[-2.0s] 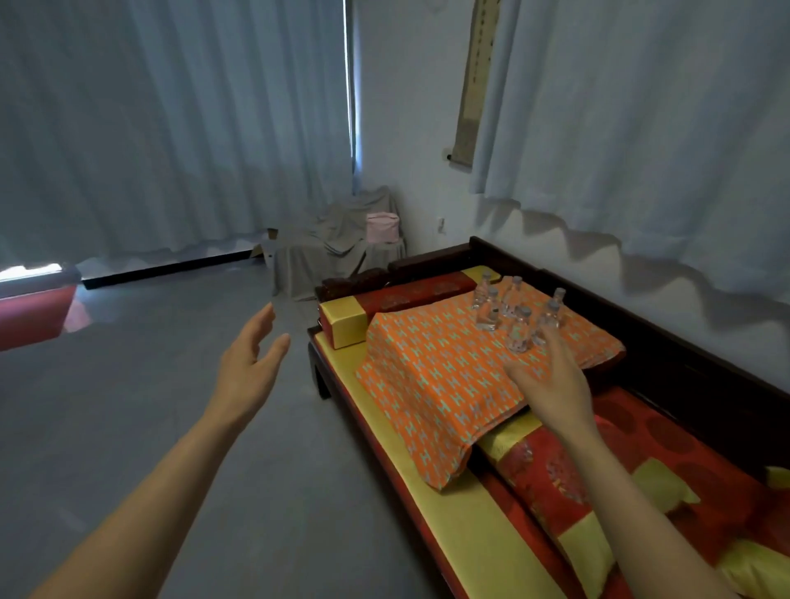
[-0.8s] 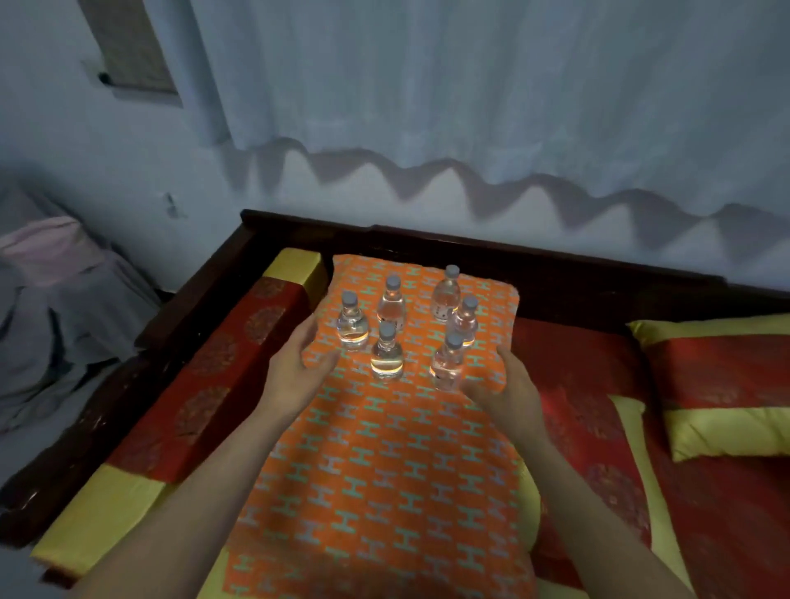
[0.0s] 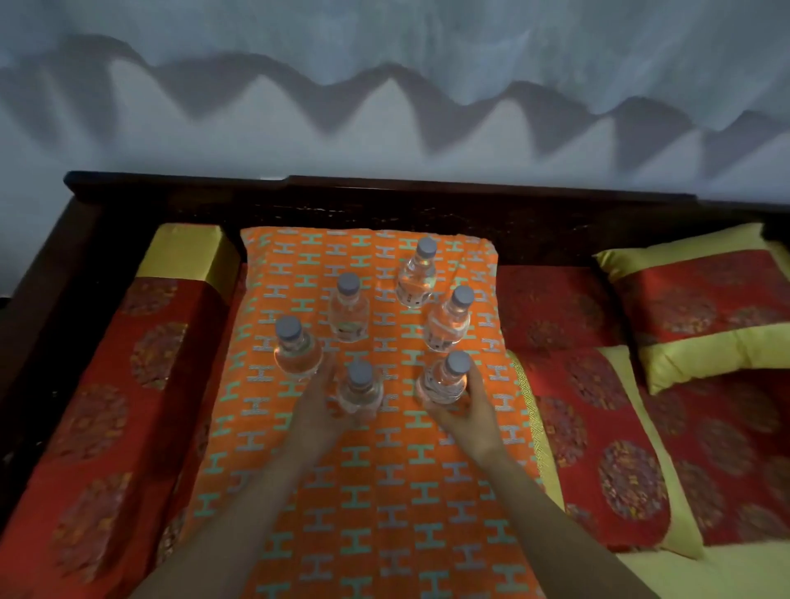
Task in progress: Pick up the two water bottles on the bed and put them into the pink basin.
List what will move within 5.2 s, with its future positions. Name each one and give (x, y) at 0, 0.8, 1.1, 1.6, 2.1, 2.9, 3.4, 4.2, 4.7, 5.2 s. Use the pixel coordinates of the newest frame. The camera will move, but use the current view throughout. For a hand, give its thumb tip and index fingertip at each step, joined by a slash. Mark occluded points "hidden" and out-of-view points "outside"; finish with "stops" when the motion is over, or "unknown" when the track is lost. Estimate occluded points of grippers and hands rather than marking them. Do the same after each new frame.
clear water bottle with grey cap: (360, 389) (363, 407) (391, 409) (599, 501) outside outside outside outside outside outside
clear water bottle with grey cap: (446, 379) (480, 399) (557, 416) outside outside outside outside outside outside outside
left hand: (377, 419)/(338, 359) (385, 438)/(364, 390) (414, 447)/(395, 404) (620, 577)/(610, 497) outside outside outside outside outside outside
right hand: (423, 404)/(454, 356) (463, 423)/(486, 384) (542, 448)/(565, 413) outside outside outside outside outside outside outside

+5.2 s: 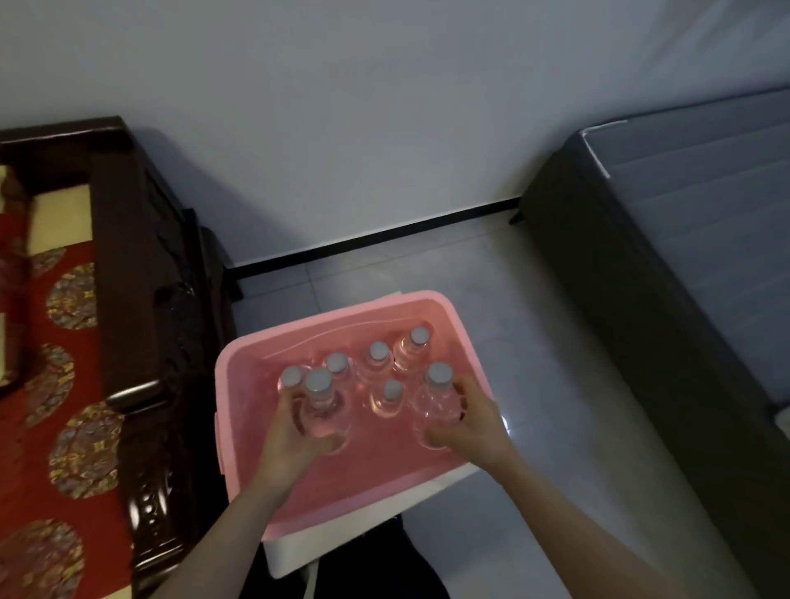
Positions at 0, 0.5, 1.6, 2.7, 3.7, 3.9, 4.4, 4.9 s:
clear water bottle with grey cap: (325, 411) (349, 407) (343, 423) (332, 410) (352, 405) (353, 405) (353, 406) (352, 417)
clear water bottle with grey cap: (436, 406) (428, 419) (393, 432) (386, 424) (430, 419) (428, 416) (419, 419) (424, 442)
left hand: (351, 442)/(317, 386) (348, 437)/(347, 389) (351, 435)/(341, 397) (329, 424)/(338, 403) (359, 416)/(363, 393) (360, 414)/(364, 392) (359, 413)/(359, 395) (322, 288)/(323, 275)
right hand: (423, 434)/(440, 392) (444, 436)/(415, 389) (410, 427)/(399, 422) (398, 432)/(384, 430) (450, 421)/(446, 420) (437, 418)/(432, 410) (415, 415)/(422, 412) (455, 303)/(472, 275)

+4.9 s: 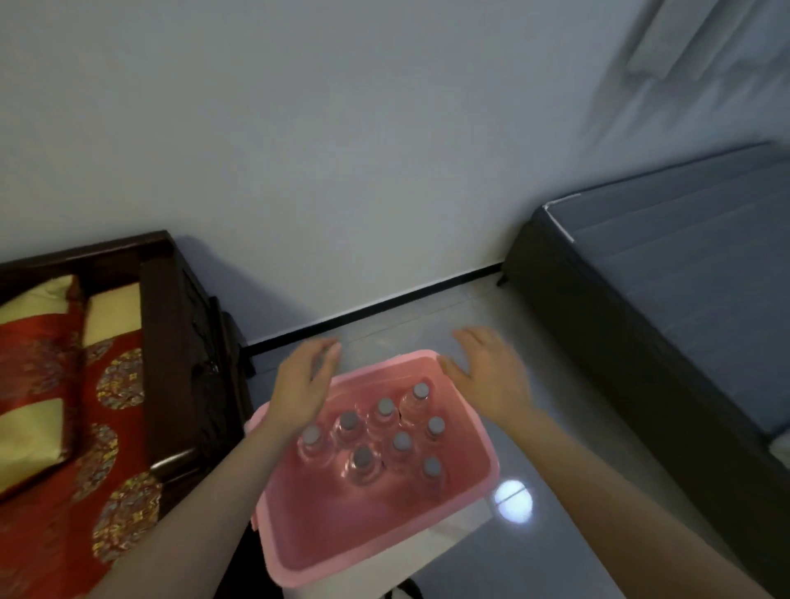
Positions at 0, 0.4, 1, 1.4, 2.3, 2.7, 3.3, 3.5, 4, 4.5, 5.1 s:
left hand: (338, 350)/(338, 341) outside unknown
right hand: (443, 354)/(455, 331) (383, 26)/outside unknown

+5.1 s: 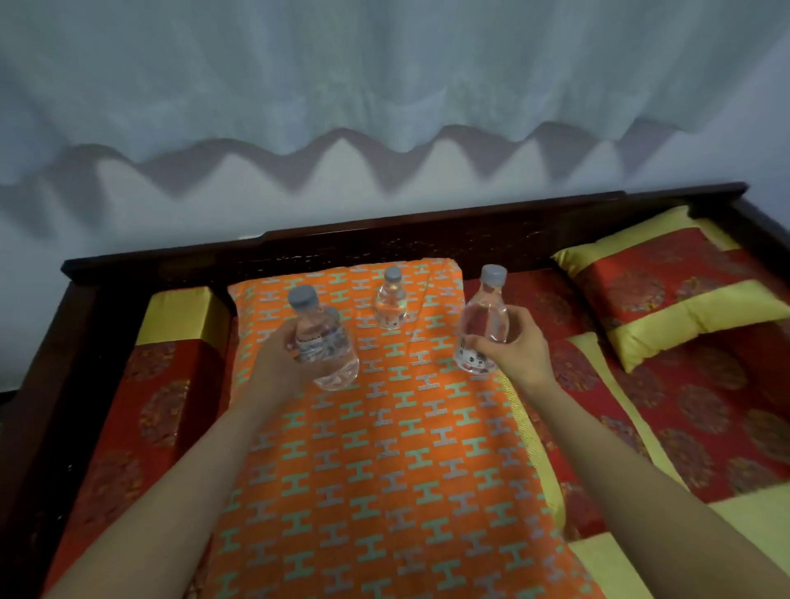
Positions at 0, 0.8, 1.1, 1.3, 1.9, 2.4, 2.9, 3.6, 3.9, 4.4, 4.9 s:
clear water bottle with grey cap: (322, 341) outside outside outside outside outside outside outside outside outside outside
clear water bottle with grey cap: (483, 322) outside outside hidden outside outside outside outside outside outside outside
left hand: (345, 364)/(325, 328) outside outside outside outside outside outside outside outside outside outside
right hand: (467, 340)/(492, 314) outside outside unknown

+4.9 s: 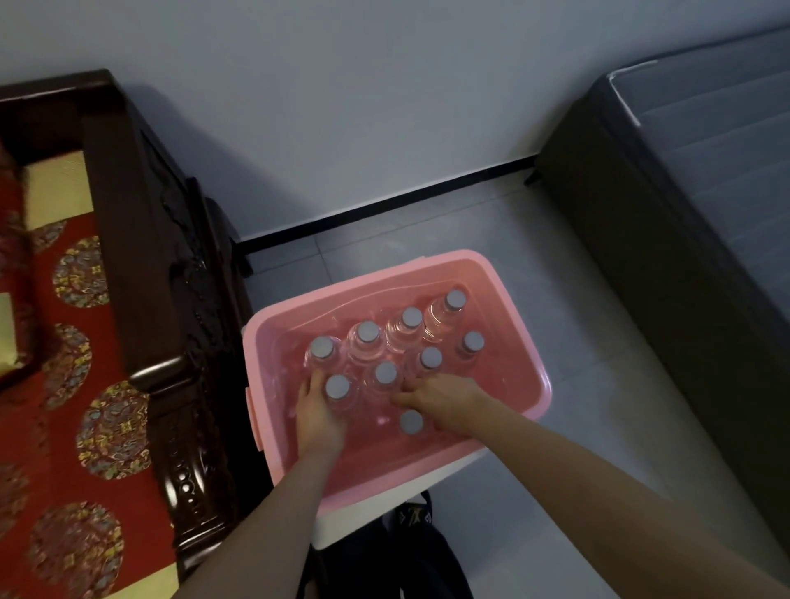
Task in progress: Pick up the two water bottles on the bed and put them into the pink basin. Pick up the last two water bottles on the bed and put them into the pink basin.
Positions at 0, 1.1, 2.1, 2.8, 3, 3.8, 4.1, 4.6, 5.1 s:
clear water bottle with grey cap: (338, 395) (347, 396) (340, 475) hidden hidden hidden hidden hidden hidden
clear water bottle with grey cap: (411, 424) (434, 406) (456, 503) hidden hidden hidden hidden hidden hidden
left hand: (351, 411)/(333, 365) (350, 399)/(348, 371) (111, 64)/(76, 0) unknown
right hand: (434, 406)/(394, 395) (433, 405)/(415, 383) (525, 61)/outside unknown

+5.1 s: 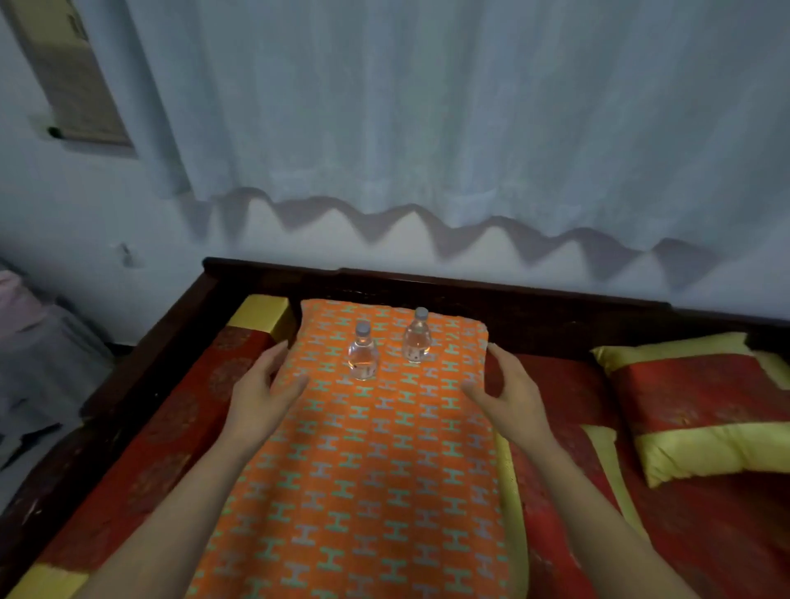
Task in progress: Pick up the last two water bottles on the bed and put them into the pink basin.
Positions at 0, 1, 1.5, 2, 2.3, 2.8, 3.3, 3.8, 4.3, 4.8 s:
clear water bottle with grey cap: (363, 352) (363, 352) (347, 356) (433, 354) (622, 448) outside outside outside outside outside
clear water bottle with grey cap: (417, 336) (417, 338) (436, 347) (618, 429) outside hidden hidden hidden outside outside
left hand: (309, 379)/(290, 345) (372, 365)/(359, 333) (353, 362)/(348, 342) (442, 369)/(443, 340) (646, 480)/(652, 436) outside outside outside outside outside
right hand: (464, 384)/(490, 345) (402, 339)/(422, 324) (425, 344)/(438, 333) (597, 423)/(626, 403) outside unknown

